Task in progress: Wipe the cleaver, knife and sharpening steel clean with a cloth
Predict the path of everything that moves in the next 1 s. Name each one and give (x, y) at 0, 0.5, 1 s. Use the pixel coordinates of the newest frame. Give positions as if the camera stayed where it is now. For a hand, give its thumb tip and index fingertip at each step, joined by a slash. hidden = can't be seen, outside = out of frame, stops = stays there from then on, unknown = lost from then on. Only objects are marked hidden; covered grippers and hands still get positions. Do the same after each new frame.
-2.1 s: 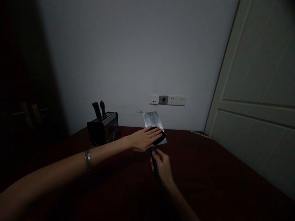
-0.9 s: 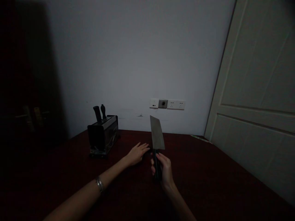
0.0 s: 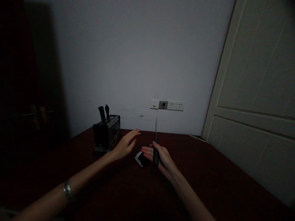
steel cleaver with black handle: (156, 140) (151, 147) (147, 142)
left hand: (135, 140)/(142, 134) (148, 164)/(158, 150) (145, 151)/(157, 143)
right hand: (153, 142)/(151, 145) (150, 145)/(144, 149) (154, 135)/(140, 141)

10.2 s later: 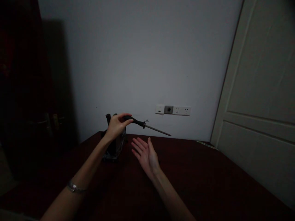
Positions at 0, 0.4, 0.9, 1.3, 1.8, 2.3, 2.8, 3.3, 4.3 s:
black and white cloth: (149, 166) (149, 166) (149, 166) (149, 166) (149, 166) (152, 166) (155, 158) (162, 155) hidden
sharpening steel with black handle: (147, 126) (152, 142) (159, 146) (164, 147) (169, 155) (169, 158) (167, 158) (164, 159) (162, 162)
left hand: (133, 120)/(132, 116) (141, 143)/(141, 138) (150, 163)/(152, 157) (156, 182)/(160, 169) (146, 167)/(148, 166) (150, 167)/(144, 163) (154, 155)/(153, 156) (153, 151)/(158, 153) unknown
right hand: (149, 138)/(138, 138) (153, 140)/(143, 141) (158, 146)/(152, 147) (162, 152)/(160, 153) (170, 159)/(167, 163) (170, 161)/(167, 166) (168, 162)/(165, 166) (165, 162)/(162, 168) (163, 166)/(161, 173)

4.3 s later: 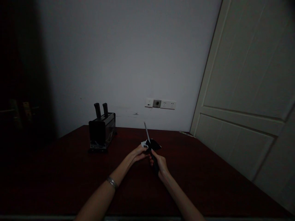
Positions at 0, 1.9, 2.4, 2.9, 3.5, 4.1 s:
black and white cloth: hidden (141, 126) (154, 142) (149, 144) (155, 148) (156, 144)

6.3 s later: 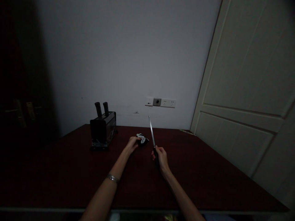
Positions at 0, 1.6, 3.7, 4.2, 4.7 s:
black and white cloth: (142, 140) (149, 132) (152, 134) (145, 122) (144, 130)
left hand: (142, 140)/(142, 138) (150, 132)/(150, 131) (151, 136)/(152, 133) (144, 121)/(144, 119) unknown

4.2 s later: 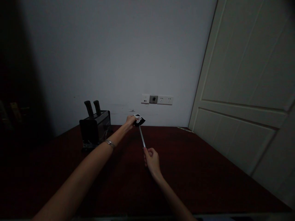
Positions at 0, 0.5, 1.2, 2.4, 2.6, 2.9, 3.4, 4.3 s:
black and white cloth: (139, 120) (139, 129) (138, 142) (143, 144) (142, 142) (138, 139) (132, 138) (142, 139)
sharpening steel with black handle: (144, 144) (144, 144) (146, 143) (145, 143) (144, 142) (145, 137) (141, 135) (145, 132)
right hand: (145, 147)/(146, 154) (145, 148)/(146, 153) (145, 148)/(149, 151) (150, 146)/(146, 156) (148, 147)/(145, 156) (146, 148)/(143, 149) (140, 143)/(141, 144) (144, 144)/(144, 144)

